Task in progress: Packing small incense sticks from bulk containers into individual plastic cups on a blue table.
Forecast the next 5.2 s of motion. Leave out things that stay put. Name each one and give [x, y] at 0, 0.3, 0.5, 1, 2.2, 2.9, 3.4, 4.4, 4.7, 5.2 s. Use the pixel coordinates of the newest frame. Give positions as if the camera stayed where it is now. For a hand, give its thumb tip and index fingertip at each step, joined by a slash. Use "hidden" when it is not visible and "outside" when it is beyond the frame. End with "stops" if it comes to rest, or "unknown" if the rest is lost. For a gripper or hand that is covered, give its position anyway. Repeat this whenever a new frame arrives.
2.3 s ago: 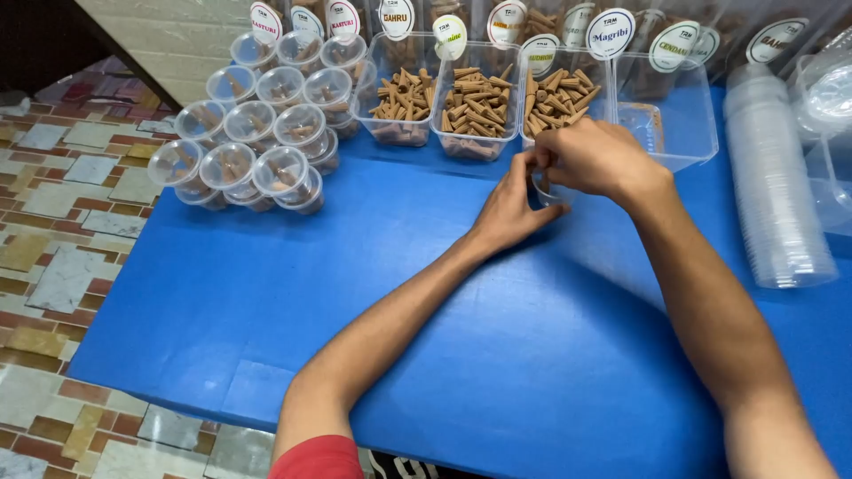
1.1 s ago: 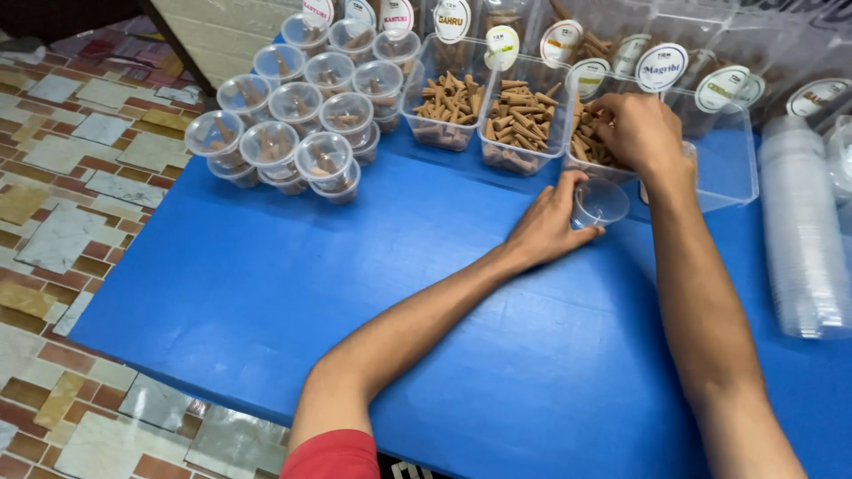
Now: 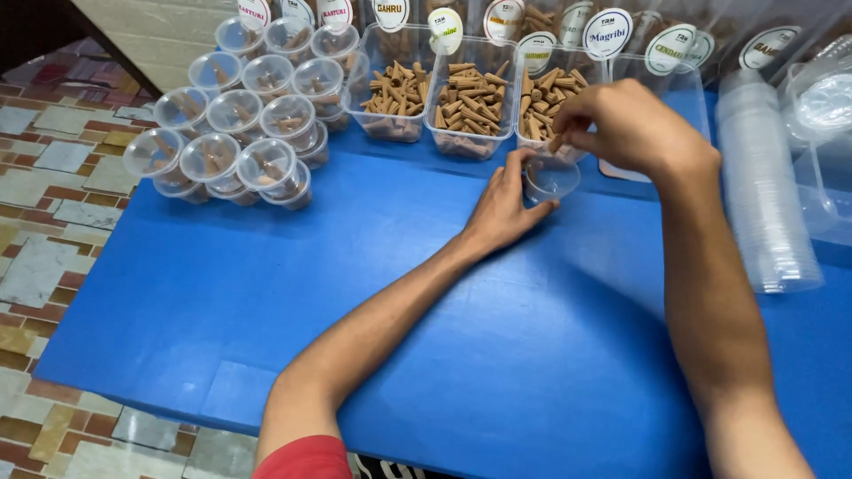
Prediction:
brown incense cone: [552, 145] [548, 172] [545, 174] stops
brown incense cone: hidden hidden hidden hidden hidden hidden hidden [565, 155] [553, 177] [550, 177]
right hand: [578, 139]/[558, 136] [563, 167]/[555, 163] [561, 175]/[554, 167] [557, 152]/[552, 148] [547, 105]/[542, 91] [545, 103]/[538, 97] [547, 103]/[545, 92] [582, 149]/[562, 152] [570, 169]/[564, 169] [559, 178]/[561, 171]

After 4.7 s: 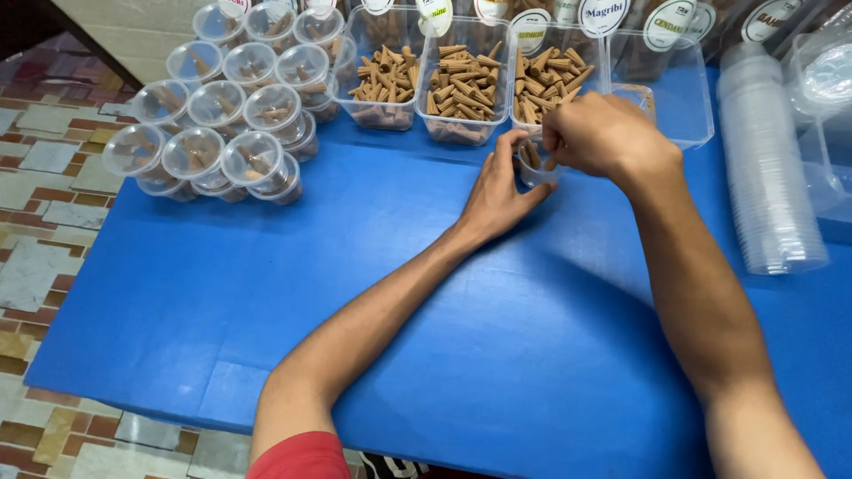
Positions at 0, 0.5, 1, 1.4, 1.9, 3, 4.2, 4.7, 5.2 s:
small clear plastic cup: [537, 162] [536, 163] [545, 162] [547, 164] [546, 163] [538, 166] [603, 194] [708, 202] [716, 203]
brown incense cone: [550, 162] [547, 162] [722, 207] stops
left hand: [555, 186]/[527, 134] [553, 187]/[526, 134] [554, 190]/[528, 136] [553, 193]/[530, 137] [552, 192]/[529, 136] [550, 193]/[527, 139] [593, 225]/[590, 165] [675, 229]/[691, 169] [691, 234]/[703, 173]
right hand: [567, 154]/[561, 153] [556, 163]/[557, 156] [560, 83]/[551, 83] [535, 92]/[523, 83] [525, 88]/[519, 87] [560, 166]/[557, 163] [609, 221]/[625, 199] [666, 252]/[708, 215] [838, 190]/outside

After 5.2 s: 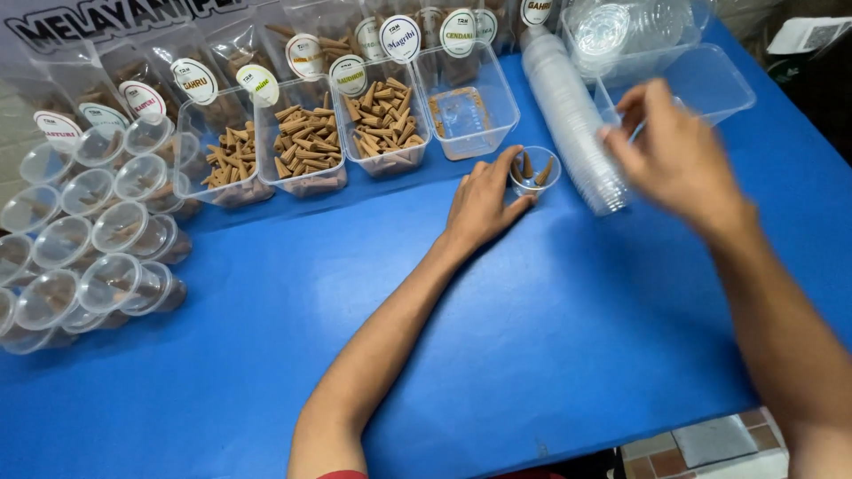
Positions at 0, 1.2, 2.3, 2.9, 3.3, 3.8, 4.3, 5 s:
small clear plastic cup: [534, 172] [533, 172] [527, 173] [410, 201] [394, 196] stops
round clear plastic lid: hidden hidden [618, 111] [436, 169] [441, 161] [408, 214] [401, 225] [405, 239]
left hand: [534, 202]/[520, 149] [532, 201]/[518, 147] [529, 202]/[514, 149] [418, 232]/[393, 180] [417, 238]/[374, 170] [379, 212]/[386, 208] [379, 215]/[384, 232] [391, 224]/[391, 237]
right hand: [602, 134]/[621, 112] [606, 142]/[606, 102] [606, 121]/[610, 94] [446, 177]/[425, 161] [472, 144]/[430, 159] [440, 195]/[416, 200] [423, 197]/[407, 203] [409, 208]/[404, 218]

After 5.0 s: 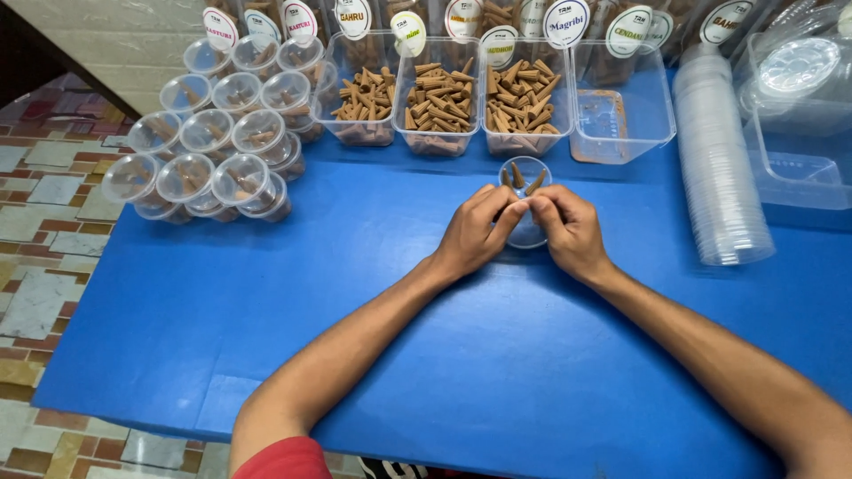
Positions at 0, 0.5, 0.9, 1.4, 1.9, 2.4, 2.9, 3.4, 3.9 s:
left hand: [526, 204]/[516, 217] [510, 191]/[507, 213] [525, 202]/[509, 226] [516, 192]/[514, 209] [511, 190]/[504, 215] [525, 200]/[509, 224] [522, 203]/[509, 223] [513, 193]/[506, 215] [526, 203]/[513, 221]

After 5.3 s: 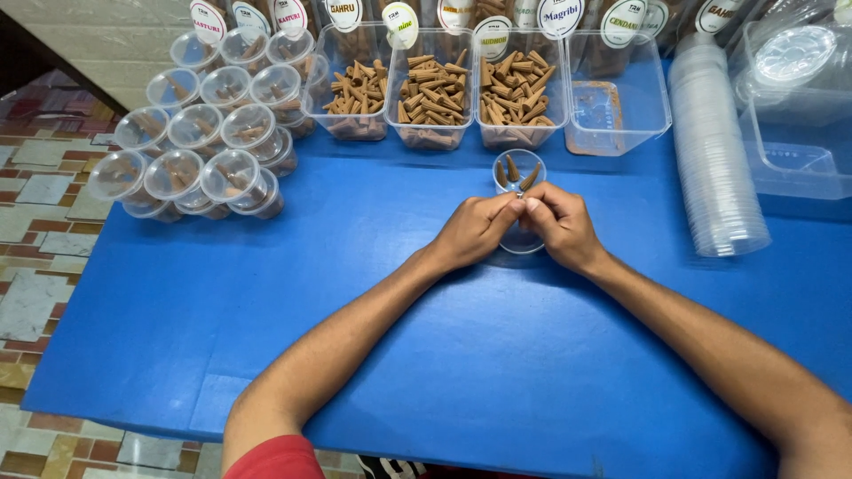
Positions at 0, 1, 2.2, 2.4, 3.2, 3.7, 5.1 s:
round clear plastic lid: [520, 225] [521, 221] [560, 150] [556, 148] [523, 169] [519, 169] [513, 167]
left hand: [527, 199]/[516, 224] [518, 194]/[507, 216] [524, 208]/[514, 191] [520, 206]/[513, 185] [518, 197]/[506, 152] [515, 192]/[503, 165] [512, 187]/[495, 171]
right hand: [525, 197]/[515, 210] [525, 195]/[514, 205] [585, 147]/[575, 142] [575, 152]/[563, 146] [530, 182]/[523, 168] [531, 186]/[522, 171] [534, 184]/[536, 141]

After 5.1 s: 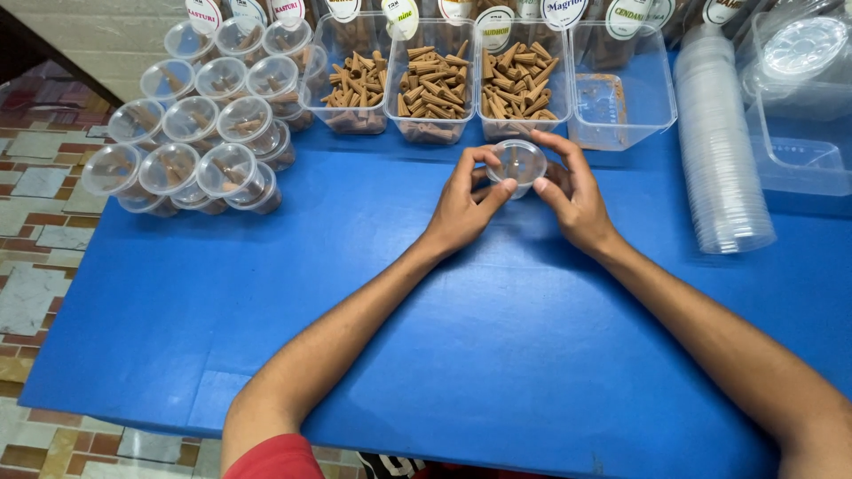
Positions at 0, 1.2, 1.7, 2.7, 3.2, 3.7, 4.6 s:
small clear plastic cup: [515, 173] [518, 172] [523, 184] [516, 183] [517, 182] [518, 181] [378, 161]
round clear plastic lid: [515, 162] [518, 166] [524, 178] [516, 176] [517, 175] [518, 173] [375, 150]
left hand: [514, 182]/[496, 166] [509, 186]/[507, 144] [511, 195]/[519, 152] [491, 166]/[507, 144] [497, 175]/[513, 139] [511, 184]/[510, 142] [366, 175]/[365, 134]
right hand: [536, 179]/[539, 135] [540, 173]/[532, 137] [548, 158]/[533, 152] [545, 164]/[530, 150] [545, 166]/[534, 146] [547, 167]/[534, 152] [397, 174]/[393, 138]

